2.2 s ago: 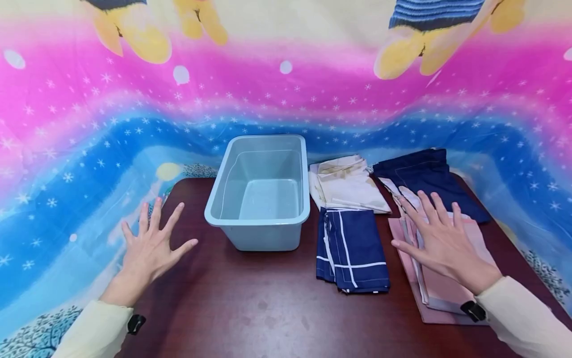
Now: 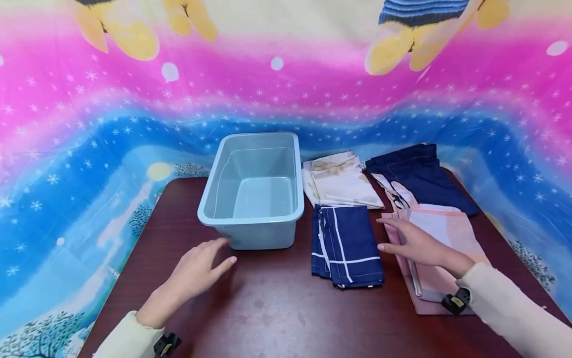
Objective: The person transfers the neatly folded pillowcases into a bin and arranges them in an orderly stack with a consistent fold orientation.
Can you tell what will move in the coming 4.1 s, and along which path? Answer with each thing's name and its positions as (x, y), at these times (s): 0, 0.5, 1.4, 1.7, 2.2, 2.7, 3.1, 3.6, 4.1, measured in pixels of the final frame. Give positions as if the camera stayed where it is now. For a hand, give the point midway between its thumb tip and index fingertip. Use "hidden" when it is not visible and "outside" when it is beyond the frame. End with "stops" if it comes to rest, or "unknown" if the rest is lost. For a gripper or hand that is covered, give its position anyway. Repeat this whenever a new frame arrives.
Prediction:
left hand: (234, 250) (259, 255) (304, 254) (310, 250) (318, 243) (324, 238) (321, 235) (332, 236) (333, 241)

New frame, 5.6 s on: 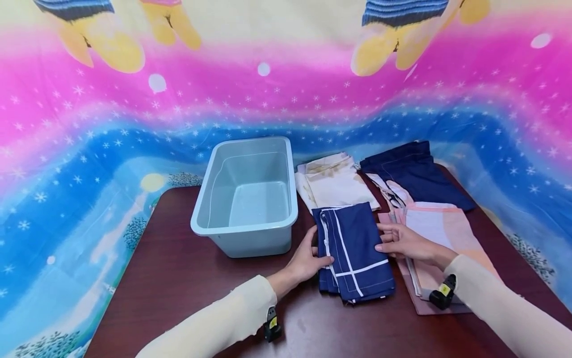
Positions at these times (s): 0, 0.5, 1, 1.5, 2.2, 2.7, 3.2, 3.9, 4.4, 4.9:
navy pillowcase with white stripes: (354, 251) (358, 248) (360, 242) (357, 236) (344, 231) (328, 224) (312, 218) (298, 212) (284, 202) (270, 195)
left hand: (331, 241) (333, 239) (333, 233) (329, 226) (315, 217) (299, 207) (285, 203) (271, 197) (258, 187) (246, 182)
right hand: (378, 235) (380, 230) (386, 223) (383, 215) (372, 210) (356, 201) (342, 196) (328, 191) (315, 182) (301, 177)

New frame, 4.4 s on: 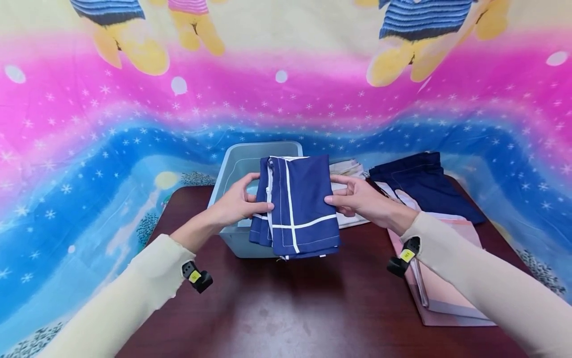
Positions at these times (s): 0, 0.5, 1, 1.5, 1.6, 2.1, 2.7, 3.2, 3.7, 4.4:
navy pillowcase with white stripes: (296, 205) (281, 197) (274, 193) (270, 189) (269, 188) (267, 184) (261, 181) stops
left hand: (271, 189) (260, 183) (253, 182) (248, 176) (248, 175) (245, 172) stops
right hand: (327, 187) (314, 182) (305, 177) (299, 174) (299, 174) (295, 171) (291, 167) (287, 166) stops

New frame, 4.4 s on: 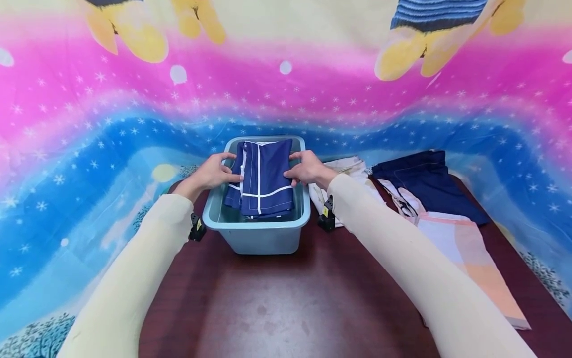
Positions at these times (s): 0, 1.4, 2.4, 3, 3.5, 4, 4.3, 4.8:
navy pillowcase with white stripes: (261, 178) (267, 199) stops
left hand: (242, 166) (242, 168) (246, 168) (273, 175) (295, 185) (313, 194) (325, 200) (344, 209)
right hand: (289, 165) (284, 165) (284, 170) (298, 174) (313, 184) (323, 195) (334, 198) (348, 200)

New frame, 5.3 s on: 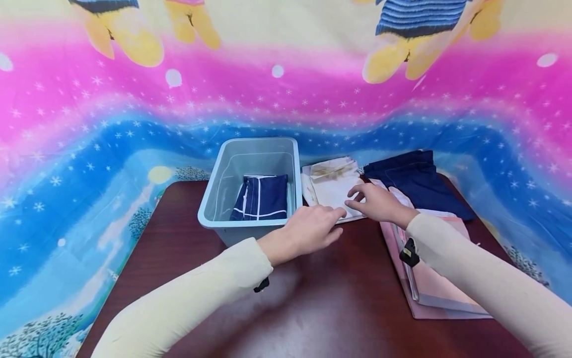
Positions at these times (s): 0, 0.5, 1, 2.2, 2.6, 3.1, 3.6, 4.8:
white floral pillowcase: (335, 189) (335, 189) (335, 189) (335, 189) (334, 187) (333, 187) (333, 189) (338, 204)
left hand: (345, 224) (349, 230) (347, 230) (335, 220) (333, 219) (334, 223) (333, 223) (329, 223)
right hand: (350, 200) (357, 200) (362, 200) (370, 194) (372, 192) (372, 195) (373, 191) (376, 211)

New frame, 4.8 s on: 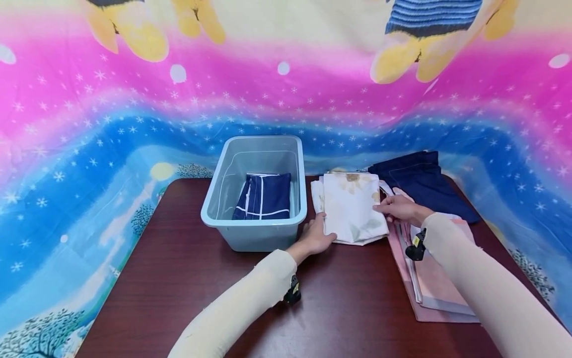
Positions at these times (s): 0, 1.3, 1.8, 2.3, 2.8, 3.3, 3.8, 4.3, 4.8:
white floral pillowcase: (350, 207) (356, 222) (359, 225) (358, 226) (360, 226) (362, 224) (365, 224) (370, 223) (373, 223)
right hand: (381, 212) (385, 212) (388, 216) (389, 218) (385, 220) (391, 215) (396, 215) (402, 212) (408, 212)

